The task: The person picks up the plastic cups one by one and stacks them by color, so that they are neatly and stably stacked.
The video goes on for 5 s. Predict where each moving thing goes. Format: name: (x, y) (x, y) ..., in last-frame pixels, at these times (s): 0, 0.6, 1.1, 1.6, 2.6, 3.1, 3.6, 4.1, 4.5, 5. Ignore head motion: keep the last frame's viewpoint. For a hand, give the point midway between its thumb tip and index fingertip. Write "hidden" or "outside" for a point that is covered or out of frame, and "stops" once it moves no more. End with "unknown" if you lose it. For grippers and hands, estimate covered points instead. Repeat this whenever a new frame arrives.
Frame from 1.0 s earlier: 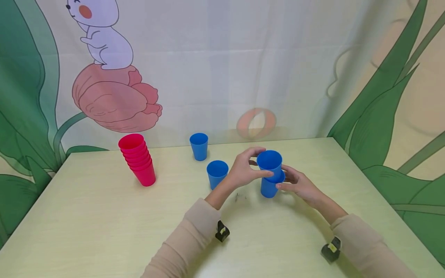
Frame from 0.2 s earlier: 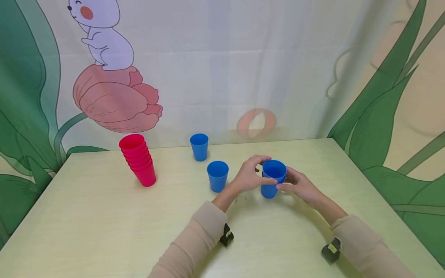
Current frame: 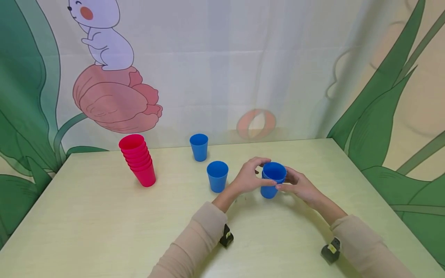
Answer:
blue plastic cup: (218, 176) (218, 176) (218, 176) (218, 176) (218, 176) (217, 178) (218, 177) (221, 175) (227, 171) (237, 167)
left hand: (270, 168) (264, 166) (257, 168) (242, 168) (219, 166) (219, 168) (219, 167) (222, 165) (227, 162) (237, 158)

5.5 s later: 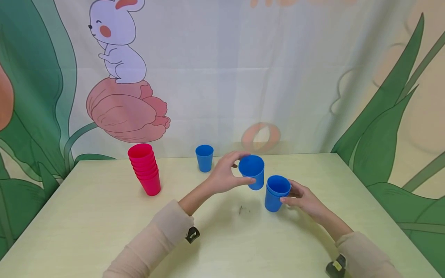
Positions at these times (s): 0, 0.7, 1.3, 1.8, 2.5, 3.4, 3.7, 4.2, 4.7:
blue plastic cup: (252, 171) (266, 164) (271, 167) (275, 172) (278, 179) stops
left hand: (251, 164) (262, 157) (268, 159) (270, 165) (275, 174) (260, 173) (245, 168) (224, 160) (208, 151)
right hand: (276, 184) (276, 184) (276, 185) (276, 184) (275, 184) (276, 184) (281, 179) stops

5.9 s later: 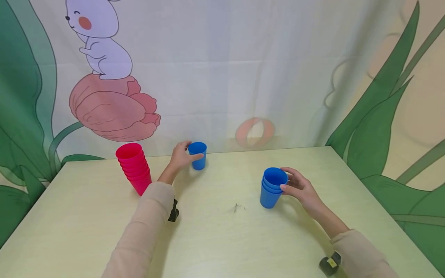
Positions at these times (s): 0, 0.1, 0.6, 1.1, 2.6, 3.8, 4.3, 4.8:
blue plastic cup: (273, 188) (273, 188) (273, 188) (273, 188) (273, 188) (270, 185) (267, 181) (265, 177)
blue plastic cup: (275, 178) (275, 178) (275, 178) (275, 178) (275, 178) (271, 178) (269, 176) (266, 174)
blue plastic cup: (198, 155) (198, 155) (200, 156) (204, 155) (240, 156) (270, 160) (268, 161) (268, 164)
blue plastic cup: (269, 198) (269, 198) (269, 198) (269, 198) (269, 198) (267, 196) (265, 192) (262, 188)
left hand: (199, 147) (199, 147) (201, 147) (204, 146) (236, 148) (265, 150) (262, 153) (262, 156)
right hand: (276, 173) (276, 173) (276, 173) (276, 173) (276, 172) (274, 169) (271, 166) (269, 163)

